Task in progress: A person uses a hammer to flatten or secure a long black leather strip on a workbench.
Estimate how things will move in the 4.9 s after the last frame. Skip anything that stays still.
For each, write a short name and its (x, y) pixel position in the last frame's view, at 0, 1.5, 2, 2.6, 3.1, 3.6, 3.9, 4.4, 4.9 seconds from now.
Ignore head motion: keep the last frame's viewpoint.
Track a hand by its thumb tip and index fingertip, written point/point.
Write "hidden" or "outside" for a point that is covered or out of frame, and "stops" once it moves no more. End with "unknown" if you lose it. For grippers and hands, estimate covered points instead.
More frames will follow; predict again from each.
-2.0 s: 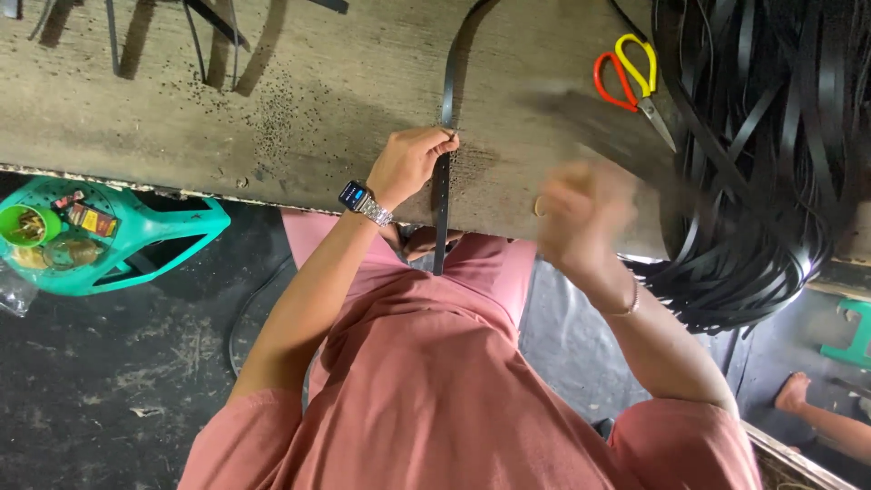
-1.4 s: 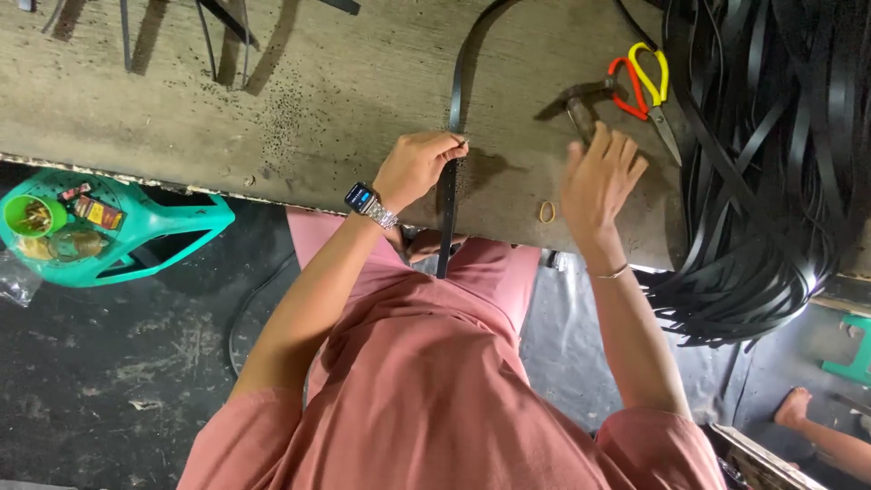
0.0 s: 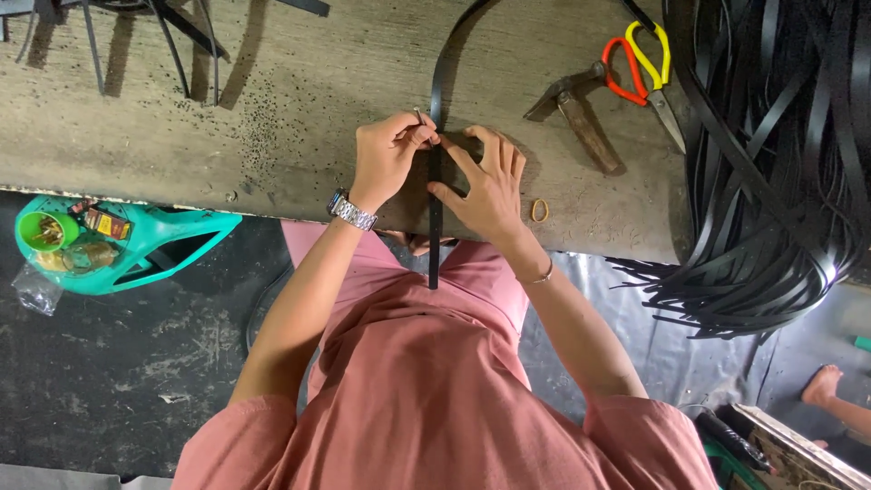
claw hammer with wooden handle: (577, 116) (577, 116) (575, 114) (481, 152) (545, 138) (573, 121) stops
thin metal hole punch: (422, 122) (436, 132) (439, 133) (441, 141) (442, 140) (443, 137) (443, 141) (419, 101) (422, 105)
left hand: (432, 121)/(436, 128) (446, 138)/(441, 143) (445, 140)/(442, 148) (441, 147)/(438, 154) (445, 146)/(443, 147) (445, 145)/(445, 137) (445, 143)/(442, 146) (421, 93)/(425, 98) (424, 98)/(427, 104)
right hand: (427, 186)/(445, 146) (464, 163)/(475, 130) (561, 133)/(594, 130) (484, 182)/(512, 200) (533, 173)/(560, 189) (472, 155)/(473, 139) (436, 161)/(455, 151) (427, 160)/(439, 122) (429, 159)/(441, 127)

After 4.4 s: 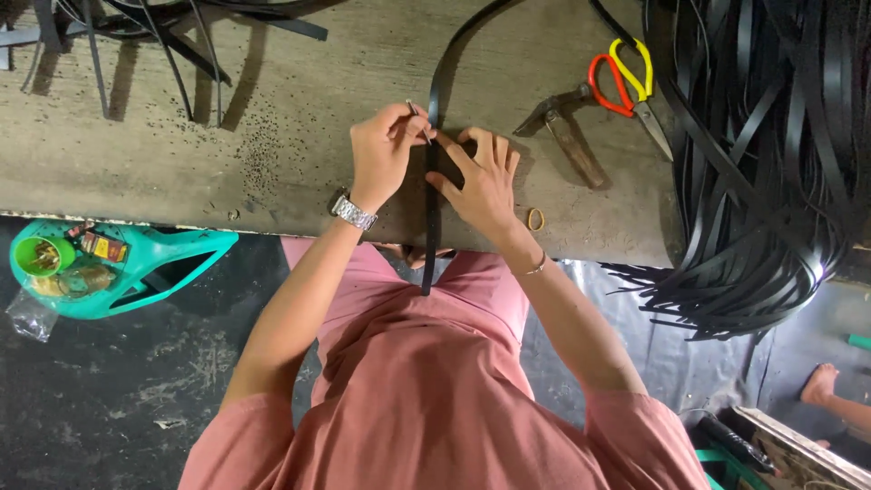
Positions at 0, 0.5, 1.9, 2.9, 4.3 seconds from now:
claw hammer with wooden handle: (566, 135) (566, 135) (505, 145) (565, 133) (571, 136)
long black leather strip: (434, 103) (434, 103) (434, 103) (434, 103) (449, 119)
thin metal hole punch: (418, 120) (420, 123) (440, 135) (444, 142) (418, 138)
left hand: (420, 112)/(423, 117) (422, 117)/(425, 122) (436, 140)/(437, 148) (446, 151)/(443, 149) (418, 129)/(421, 129)
right hand: (426, 175)/(436, 139) (428, 175)/(438, 144) (489, 174)/(517, 182) (546, 164)/(564, 182) (423, 195)/(446, 142)

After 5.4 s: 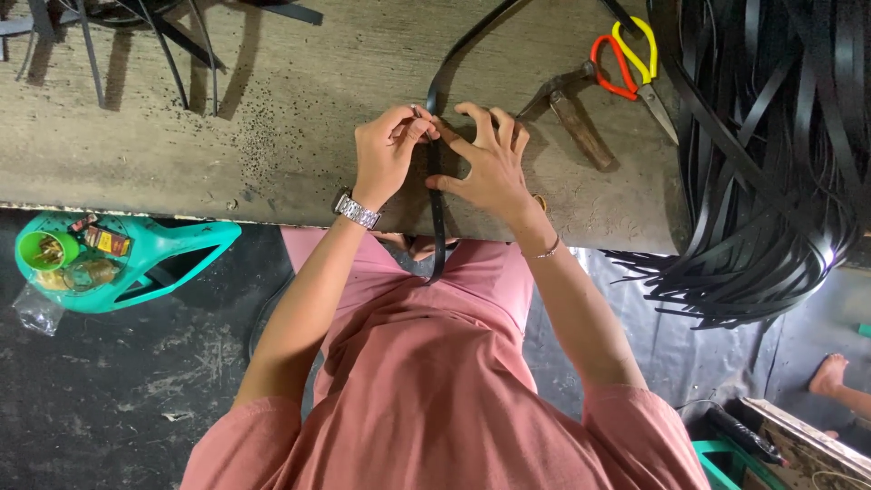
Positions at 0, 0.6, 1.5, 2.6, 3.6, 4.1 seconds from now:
claw hammer with wooden handle: (573, 117) (573, 117) (476, 152) (568, 110) stops
thin metal hole punch: (421, 117) (433, 121) (439, 134) (440, 131) (422, 119) (418, 118)
left hand: (426, 115)/(426, 120) (442, 125)/(439, 129) (442, 136)/(432, 145) (445, 138)/(439, 141) (424, 114)/(427, 119) (422, 113)/(424, 117)
right hand: (424, 184)/(436, 128) (446, 164)/(458, 119) (472, 178)/(495, 173) (530, 136)/(545, 111) (425, 177)/(441, 127) (423, 180)/(433, 131)

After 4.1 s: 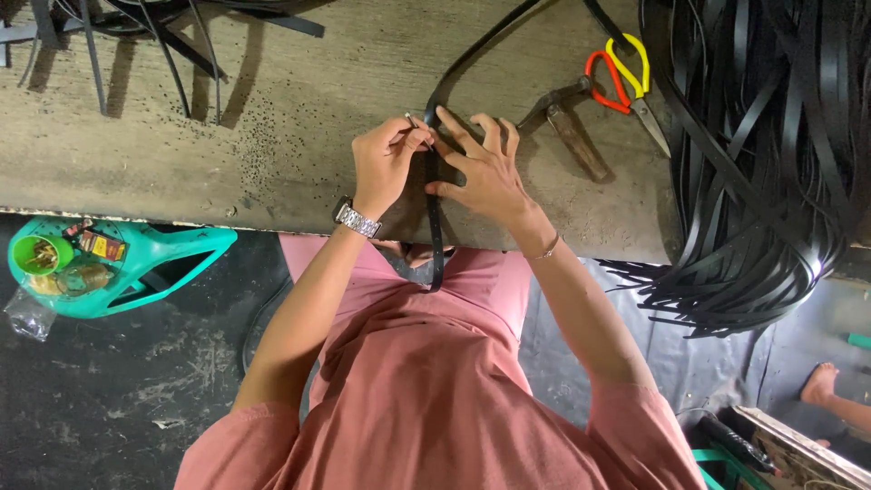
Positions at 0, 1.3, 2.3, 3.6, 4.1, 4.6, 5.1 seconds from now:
claw hammer with wooden handle: (569, 129) (569, 129) (480, 147) (561, 136) stops
thin metal hole punch: (418, 129) (431, 130) (435, 143) (437, 140) (406, 91) (422, 107) (431, 111)
left hand: (422, 125)/(424, 128) (436, 135)/(434, 141) (440, 141)/(433, 152) (443, 143)/(436, 142) (408, 85)/(415, 92) (423, 102)/(429, 105) (433, 109)/(438, 120)
right hand: (422, 190)/(432, 142) (526, 136)/(540, 114) (482, 176)/(500, 174) (434, 158)/(452, 157) (429, 161)/(440, 125) (433, 162)/(440, 135) (430, 162)/(441, 136)

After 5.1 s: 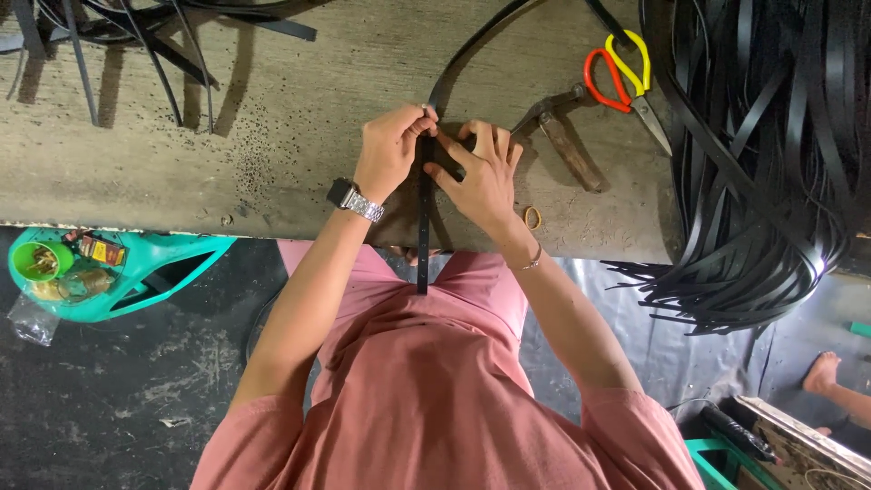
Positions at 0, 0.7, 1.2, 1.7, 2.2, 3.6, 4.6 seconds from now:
claw hammer with wooden handle: (562, 137) (547, 127) (477, 140) (473, 133) (704, 172) (559, 139) (559, 139)
long black leather strip: (433, 99) (433, 99) (433, 99) (433, 99) (433, 99) (433, 99) (458, 125)
thin metal hole punch: (427, 116) (435, 121) (436, 127) (439, 128) (439, 123) (348, 80) (360, 85)
left hand: (430, 113)/(435, 125) (426, 124)/(433, 134) (428, 126)/(428, 143) (432, 128)/(431, 140) (438, 134)/(439, 135) (347, 51)/(349, 60) (415, 173)/(429, 170)
right hand: (428, 166)/(438, 140) (541, 143)/(565, 140) (469, 162)/(497, 163) (473, 156)/(512, 145) (665, 208)/(633, 176) (420, 151)/(441, 115) (452, 155)/(446, 157)

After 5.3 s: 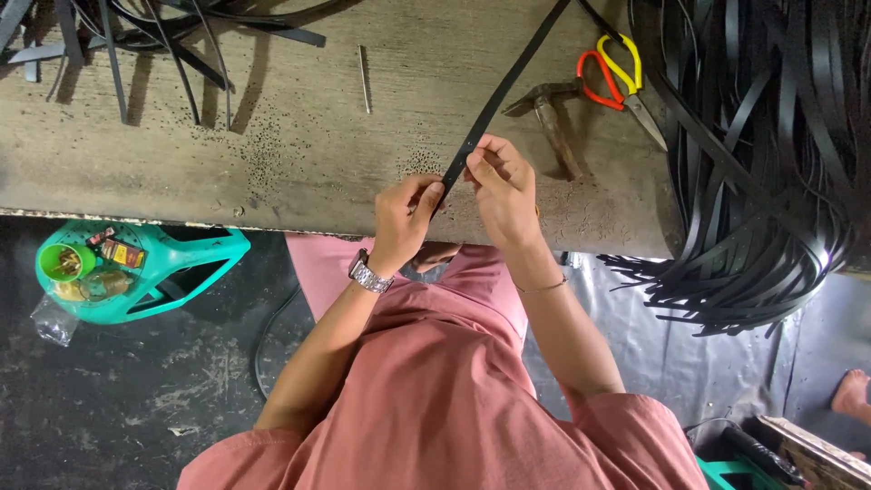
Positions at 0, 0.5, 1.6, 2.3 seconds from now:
long black leather strip: (478, 128) (497, 123) (504, 125) (539, 132)
left hand: (438, 182)/(445, 182) (421, 207)/(424, 234) (436, 224)/(438, 232) (445, 259)/(450, 255)
right hand: (471, 157)/(471, 148) (497, 141)/(493, 131) (499, 151)/(499, 137) (547, 136)/(540, 125)

